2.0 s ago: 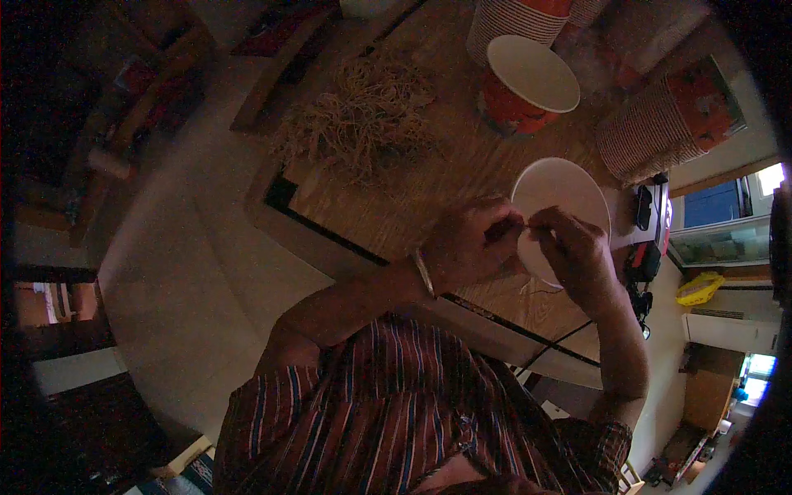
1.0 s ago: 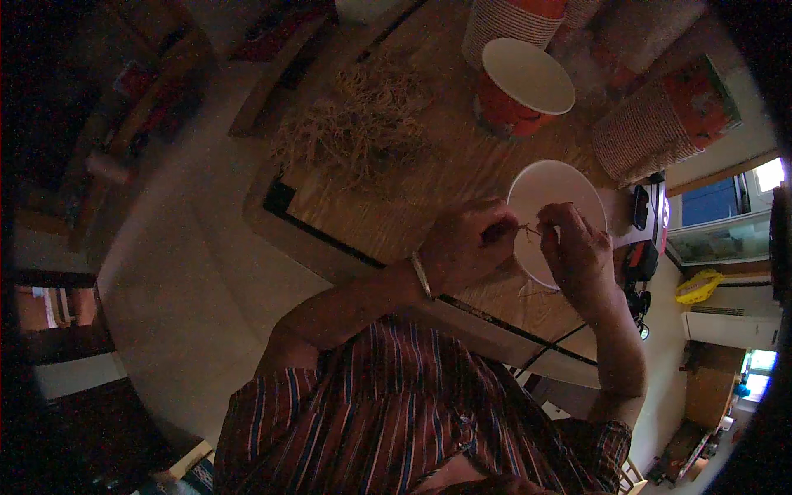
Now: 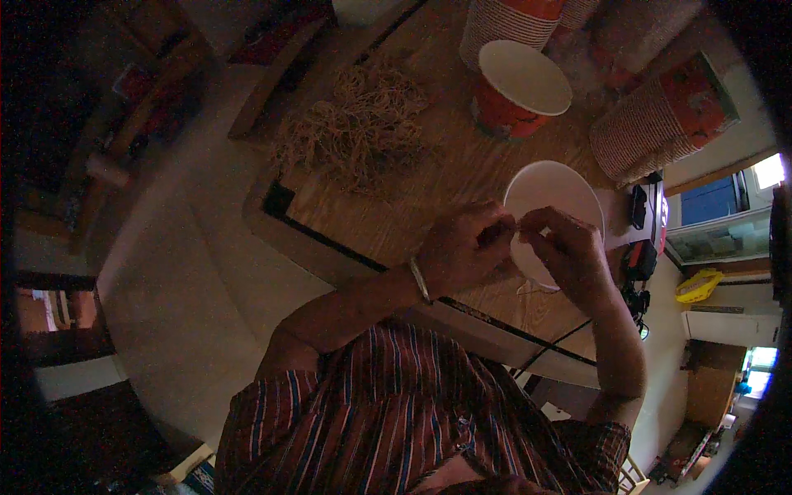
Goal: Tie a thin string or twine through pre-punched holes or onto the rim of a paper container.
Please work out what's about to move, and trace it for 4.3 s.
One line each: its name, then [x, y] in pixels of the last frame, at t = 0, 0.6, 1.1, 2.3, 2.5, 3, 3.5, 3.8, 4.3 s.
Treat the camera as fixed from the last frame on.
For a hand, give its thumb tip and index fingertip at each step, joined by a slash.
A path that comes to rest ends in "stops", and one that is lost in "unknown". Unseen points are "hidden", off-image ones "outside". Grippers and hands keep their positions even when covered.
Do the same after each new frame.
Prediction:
thin tan piece of twine: [516, 228] [519, 228] [518, 225] [517, 236] [514, 240] [518, 248] [514, 233] stops
left hand: [508, 235]/[505, 230] [509, 238]/[505, 232] [509, 232]/[512, 221] [507, 242]/[509, 225] [508, 249]/[510, 225] stops
right hand: [531, 238]/[527, 223] [535, 230]/[538, 217] [536, 234]/[535, 228] [528, 246]/[524, 236] [525, 250]/[526, 242] [534, 256]/[534, 244] [528, 241]/[522, 232] [525, 243]/[521, 235] [522, 247]/[524, 238]

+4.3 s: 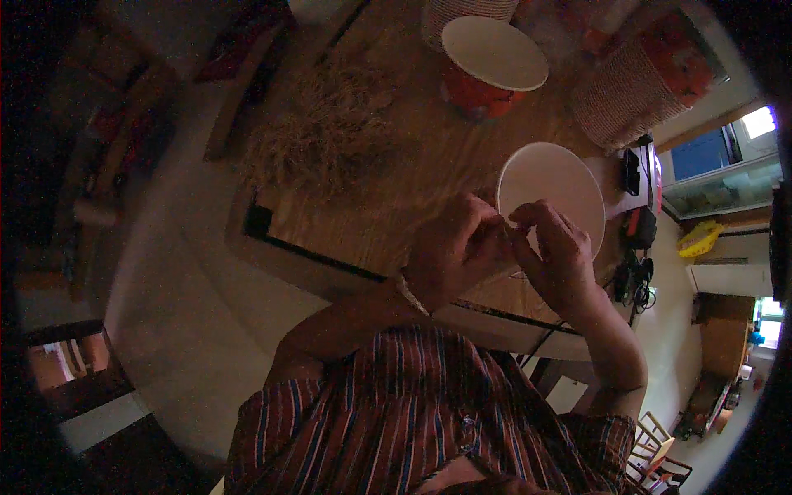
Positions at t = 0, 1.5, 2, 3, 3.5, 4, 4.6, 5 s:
thin tan piece of twine: [509, 223] [510, 229] [513, 227] [507, 235] [507, 227] [510, 234] [511, 253] [502, 246]
left hand: [504, 243]/[497, 220] [500, 247]/[499, 215] [499, 234]/[497, 221] [499, 237]/[498, 226] [496, 228]/[495, 219] [504, 245]/[505, 229] [500, 245]/[502, 232] [493, 244]/[498, 233]
right hand: [518, 235]/[519, 227] [526, 231]/[524, 224] [523, 236]/[523, 227] [515, 236]/[517, 228] [515, 231]/[517, 224] [522, 232]/[521, 229] [526, 274]/[528, 265] [529, 278]/[530, 256]

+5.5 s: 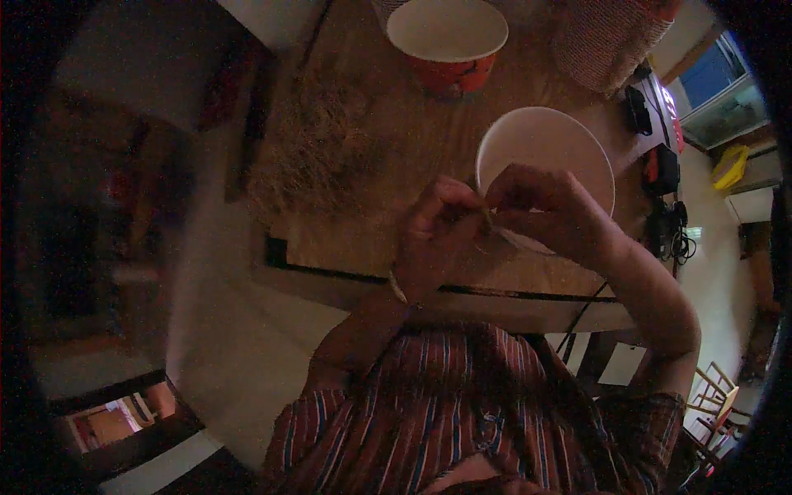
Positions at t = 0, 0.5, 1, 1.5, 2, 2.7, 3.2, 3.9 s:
orange paper bowl with white interior: [544, 181] [547, 180] [546, 185] [574, 215] [586, 238] [585, 236] stops
thin tan piece of twine: [488, 213] [488, 205] [487, 208] [510, 216] [520, 227] [521, 225] stops
left hand: [477, 217]/[477, 207] [478, 213]/[475, 202] [480, 215]/[482, 205] [499, 211]/[500, 203] [520, 234]/[517, 221] [512, 227]/[510, 217] [494, 225]/[496, 208] [498, 237]/[503, 222]
right hand: [499, 220]/[494, 208] [502, 210]/[505, 202] [499, 218]/[498, 208] [516, 225]/[518, 224] [530, 236]/[527, 235] [529, 241]/[528, 240] [526, 237]/[525, 238] [522, 243]/[525, 235]

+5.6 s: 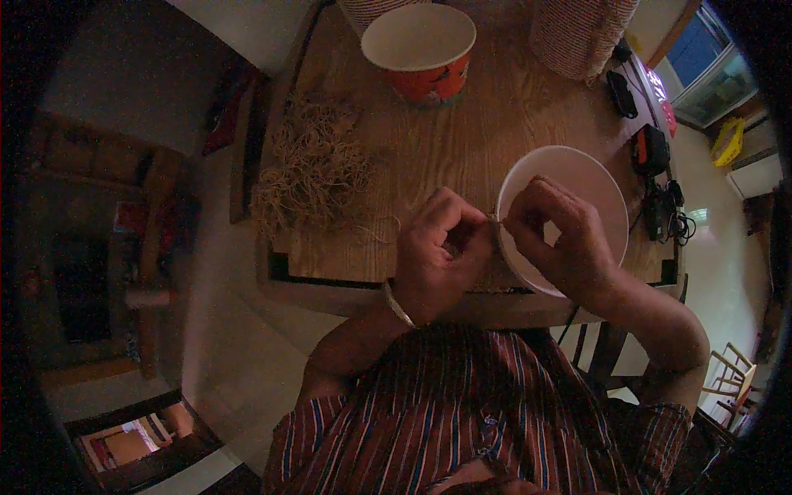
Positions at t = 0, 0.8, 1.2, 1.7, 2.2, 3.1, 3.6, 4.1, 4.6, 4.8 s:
right hand: [517, 228]/[520, 217] [519, 252]/[512, 221] [515, 257]/[505, 236] [517, 231]/[516, 217] [521, 256]/[503, 232] [519, 242]/[508, 221] [522, 238]/[520, 224] [525, 237]/[513, 228] [513, 229]/[515, 215] [514, 225]/[517, 219]

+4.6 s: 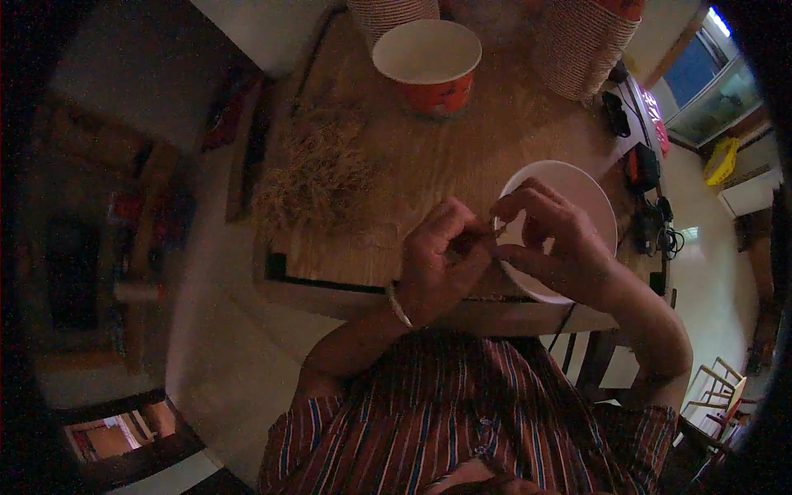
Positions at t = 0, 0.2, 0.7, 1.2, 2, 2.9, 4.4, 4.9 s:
left hand: [485, 240]/[481, 236] [485, 239]/[481, 235] [485, 236]/[479, 234] [488, 240]/[487, 230] [487, 241]/[486, 224] [488, 243]/[487, 233] [482, 262]/[478, 242] [493, 272]/[489, 261]
right hand: [510, 235]/[513, 222] [512, 232]/[515, 226] [526, 214]/[522, 213] [520, 233]/[519, 229] [515, 233]/[507, 239] [504, 238]/[503, 236] [510, 240]/[502, 242] [510, 244]/[505, 245]

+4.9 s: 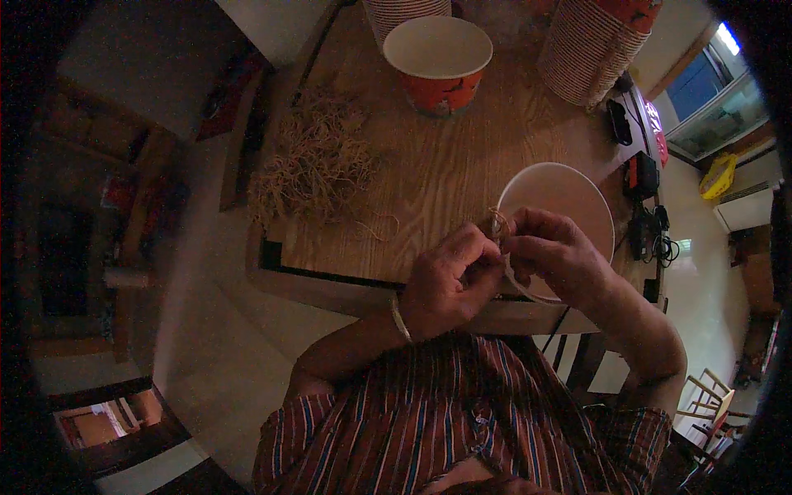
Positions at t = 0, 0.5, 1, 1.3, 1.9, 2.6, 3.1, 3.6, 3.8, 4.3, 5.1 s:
left hand: [495, 269]/[492, 258] [487, 228]/[495, 215] [488, 233]/[489, 225] [491, 233]/[489, 223] [493, 233]/[492, 222] [487, 236]/[484, 219] [494, 242]/[492, 226] [490, 239]/[493, 229] [490, 239]/[492, 230] [491, 240]/[493, 231] [498, 242]/[495, 232]
right hand: [513, 242]/[508, 243] [515, 246]/[511, 243] [526, 235]/[523, 235] [528, 228]/[527, 227] [509, 246]/[508, 242] [518, 236]/[509, 240] [519, 237]/[512, 239] [519, 234]/[509, 235] [520, 237]/[516, 235] [517, 240]/[514, 238] [526, 229]/[517, 235]

